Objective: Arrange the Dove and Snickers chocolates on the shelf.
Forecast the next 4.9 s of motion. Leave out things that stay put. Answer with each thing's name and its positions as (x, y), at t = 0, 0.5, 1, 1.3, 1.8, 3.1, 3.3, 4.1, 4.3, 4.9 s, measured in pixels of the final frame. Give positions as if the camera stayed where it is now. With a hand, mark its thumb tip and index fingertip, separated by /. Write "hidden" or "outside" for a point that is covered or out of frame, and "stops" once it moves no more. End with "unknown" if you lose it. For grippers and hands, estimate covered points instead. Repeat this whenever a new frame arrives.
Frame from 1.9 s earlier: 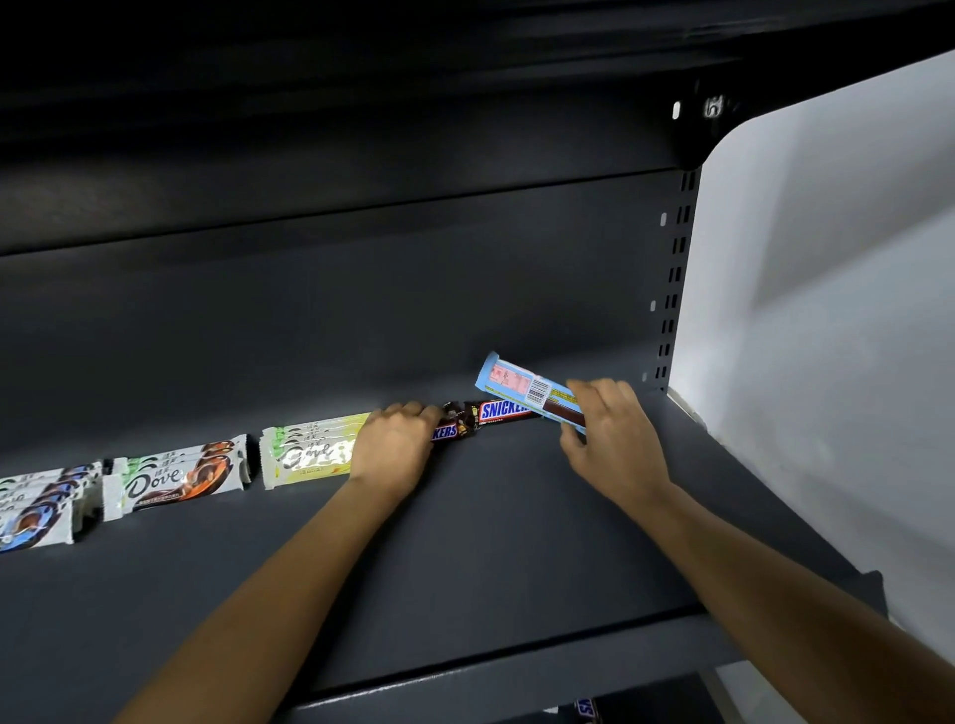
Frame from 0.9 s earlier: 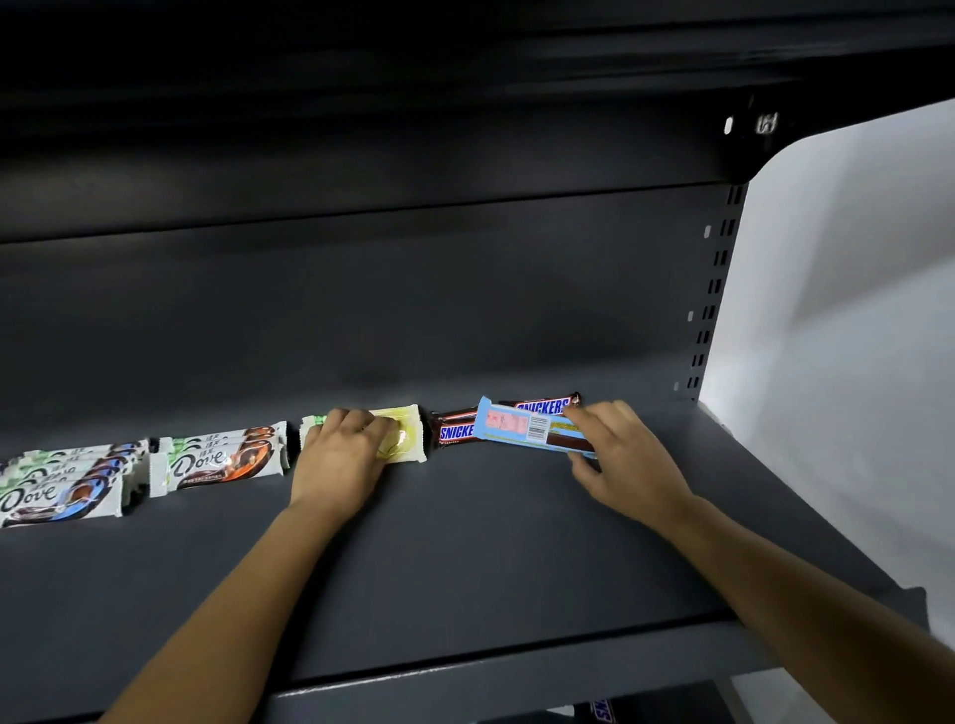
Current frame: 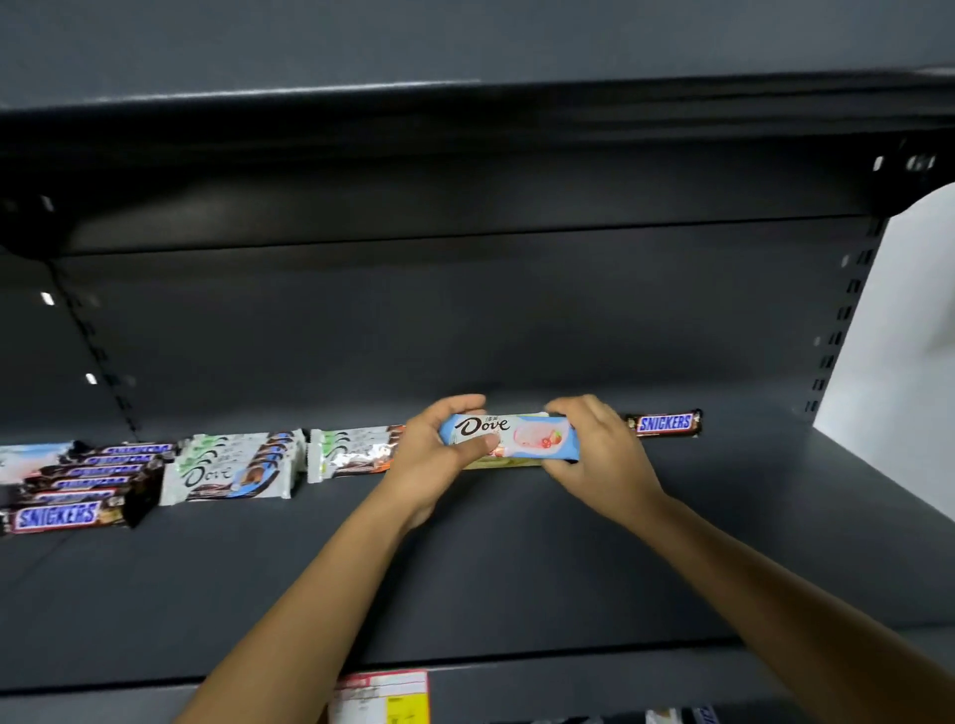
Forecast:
light blue and pink Dove bar: (510, 439) (326, 474) (221, 470) (117, 468) outside (7, 468) (5, 468) outside stops
left hand: (498, 441)/(489, 400) (308, 509)/(308, 452) (219, 493)/(226, 447) (114, 492)/(119, 446) outside outside/(9, 455) outside/(10, 452) (72, 513)/(113, 472) (162, 546)/(197, 491) outside
right hand: (544, 458)/(548, 412) (360, 493)/(356, 445) (257, 487)/(248, 441) (157, 483)/(145, 438) outside (1, 482)/(2, 472) (16, 484)/(20, 473) (119, 495)/(132, 473) (206, 521)/(222, 497) outside

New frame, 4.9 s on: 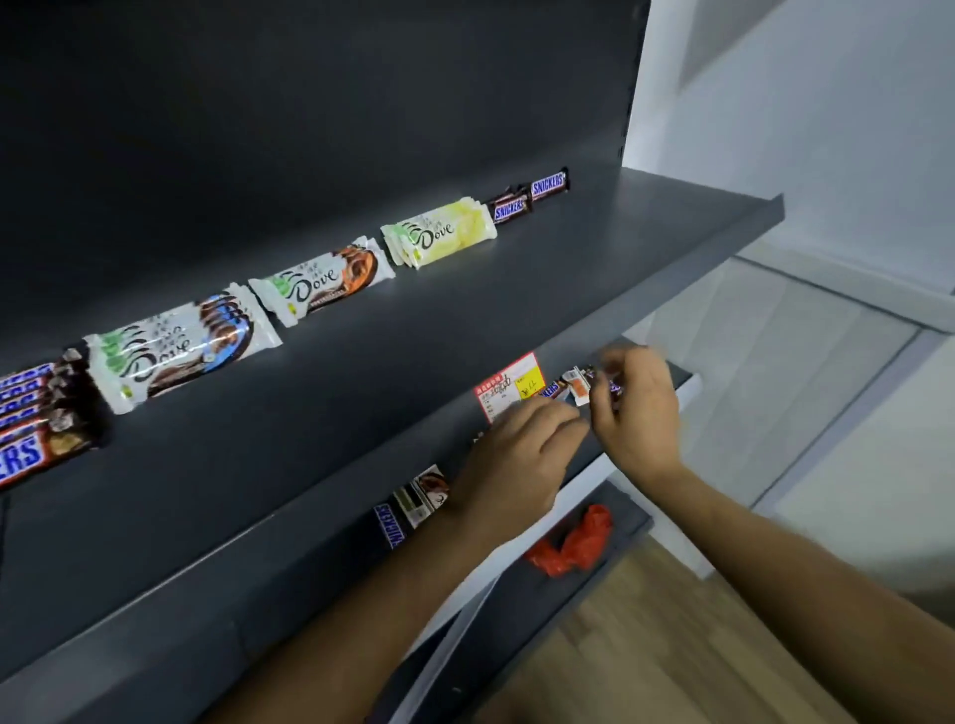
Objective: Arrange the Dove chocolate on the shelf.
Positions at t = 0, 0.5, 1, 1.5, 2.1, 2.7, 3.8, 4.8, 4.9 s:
white and orange Dove bar: (436, 487) (436, 487) (442, 495) (474, 491) (473, 532) (388, 501) (356, 299) (344, 280) (338, 277)
white and orange Dove bar: (413, 506) (414, 504) (414, 502) (434, 518) (411, 557) (307, 604) (307, 280) (231, 261) (233, 262)
left hand: (551, 436)/(575, 418) (459, 507)/(453, 473) (437, 519)/(412, 508) (435, 548)/(415, 528) (406, 616)/(390, 554) (346, 662)/(292, 527) (338, 302)/(338, 306) (228, 297)/(210, 249) (224, 302)/(227, 262)
right hand: (603, 375)/(602, 368) (512, 471)/(501, 459) (446, 512)/(444, 491) (473, 507)/(487, 474) (496, 556)/(476, 505) (390, 550)/(394, 465) (376, 288)/(349, 266) (366, 278)/(332, 249) (365, 280)/(329, 250)

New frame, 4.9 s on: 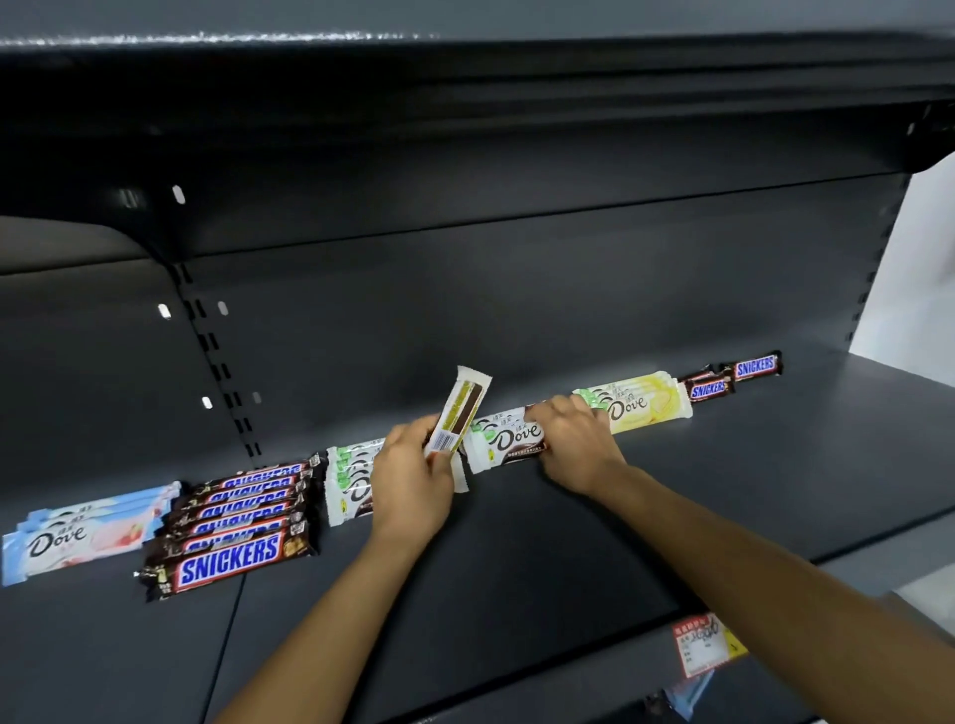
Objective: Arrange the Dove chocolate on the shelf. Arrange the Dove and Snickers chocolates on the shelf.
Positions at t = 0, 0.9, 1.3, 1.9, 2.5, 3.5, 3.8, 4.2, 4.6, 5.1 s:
white and orange Dove bar: (454, 419) (479, 446) (510, 455) (528, 450) stops
light blue and pink Dove bar: (691, 693) (691, 693) (691, 693) (691, 693) (691, 693) (691, 693) (691, 693) (691, 693) (691, 693) (714, 656)
left hand: (437, 451)/(448, 416) (468, 471)/(473, 432) (494, 483)/(477, 436) (486, 477)/(486, 450) (482, 470)/(486, 464) (505, 609)/(505, 556) outside/(557, 692) outside/(687, 704) outside/(731, 686) (730, 695)/(695, 641)
right hand: (552, 445)/(525, 409) (483, 428)/(482, 401) (529, 456)/(522, 429) (543, 462)/(525, 426) (539, 462)/(517, 431) (539, 564)/(532, 531) outside/(592, 699) outside outside (780, 655)/(765, 615)

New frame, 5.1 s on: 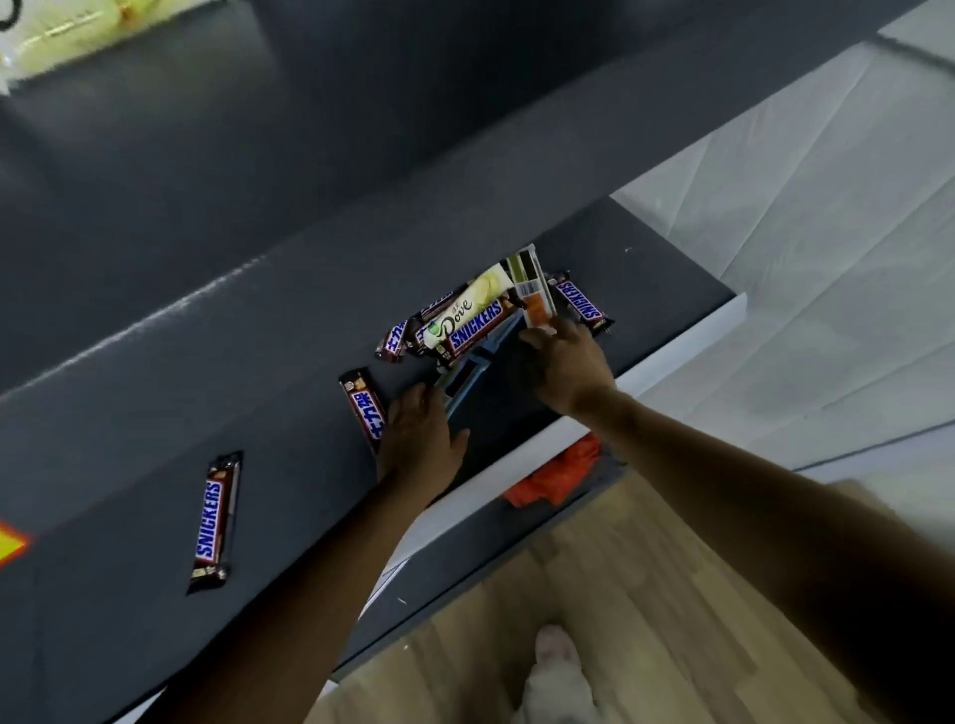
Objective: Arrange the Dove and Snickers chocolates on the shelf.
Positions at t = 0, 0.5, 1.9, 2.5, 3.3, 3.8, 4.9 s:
light blue and pink Dove bar: (461, 385) (461, 389) hidden hidden hidden outside outside
white and orange Dove bar: (531, 290) (538, 299) outside hidden outside outside outside
right hand: (527, 365)/(521, 325) (538, 338)/(549, 307) unknown

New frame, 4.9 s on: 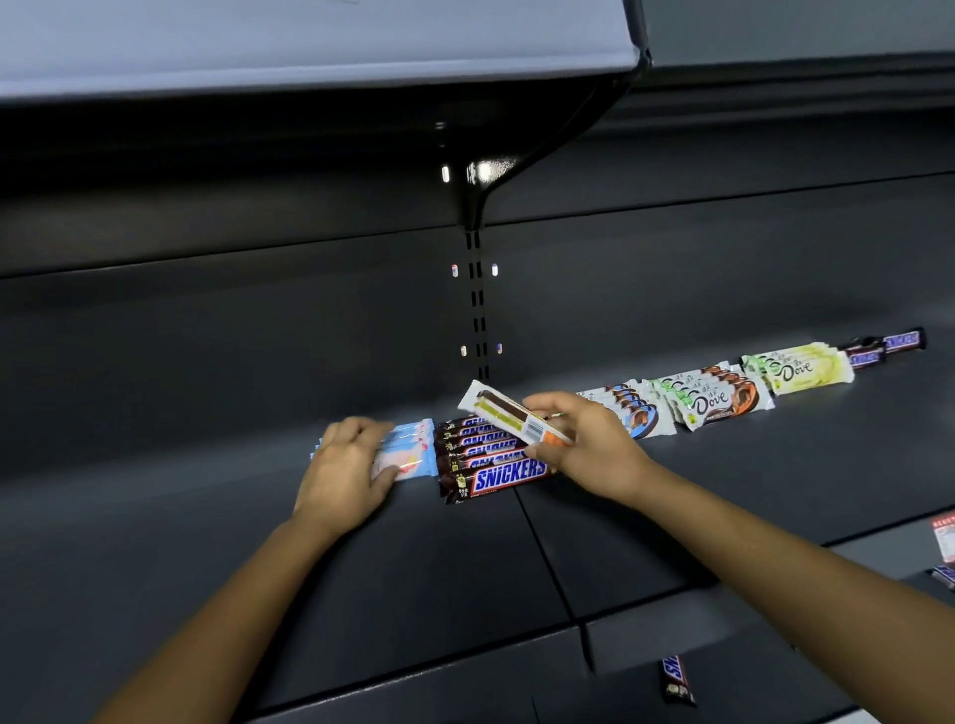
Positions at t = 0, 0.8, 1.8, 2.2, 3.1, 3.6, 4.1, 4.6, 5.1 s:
white and orange Dove bar: (518, 419) (663, 391) (744, 396) (729, 402) stops
left hand: (392, 466)/(388, 422) (651, 390)/(594, 342) (746, 418)/(732, 374) (738, 420)/(725, 391) (725, 418)/(702, 378) (716, 431)/(698, 411) (796, 442)/(774, 414) outside outside
right hand: (528, 450)/(521, 404) (675, 376)/(655, 380) (791, 408)/(777, 356) (763, 408)/(754, 379) (771, 409)/(752, 371) (769, 409)/(762, 367) (809, 431)/(794, 406) outside/(937, 538) outside

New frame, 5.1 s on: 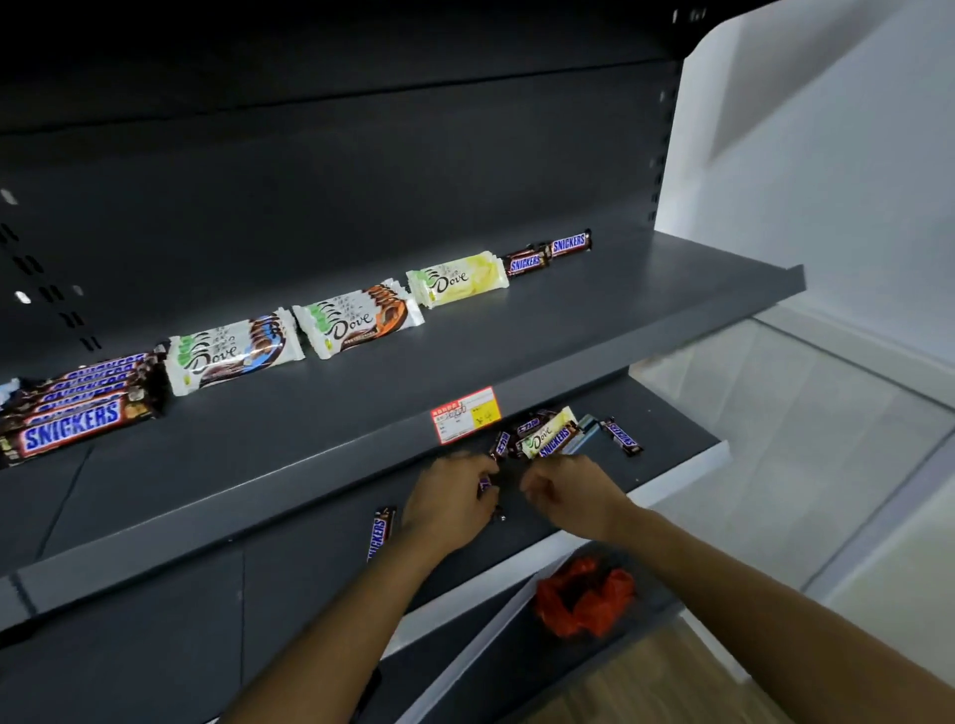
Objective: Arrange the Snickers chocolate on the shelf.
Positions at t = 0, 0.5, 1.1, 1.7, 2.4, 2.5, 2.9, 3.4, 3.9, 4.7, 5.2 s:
brown Snickers bar: (488, 490) (488, 490) (487, 484) (512, 495) (607, 451) (627, 439) (643, 317) (613, 255) (549, 272) (331, 337) (226, 374)
brown Snickers bar: (557, 442) (557, 442) (559, 443) (573, 465) (658, 426) (676, 403) (692, 277) (649, 225) (590, 241) (406, 299) (310, 324)
left hand: (494, 481)/(502, 462) (526, 510)/(508, 486) (505, 494)/(476, 488) (514, 512)/(503, 505) (596, 482)/(597, 463) (614, 456)/(620, 439) (623, 318)/(643, 324) (615, 271)/(604, 255) (552, 285)/(544, 266) (318, 352)/(313, 331) (208, 401)/(204, 368)
right hand: (540, 487)/(523, 492) (587, 505)/(575, 504) (568, 455)/(550, 430) (573, 473)/(567, 455) (645, 439)/(651, 416) (658, 416)/(667, 393) (673, 294)/(679, 264) (635, 238)/(637, 227) (580, 252)/(577, 240) (404, 310)/(393, 283) (310, 336)/(293, 309)

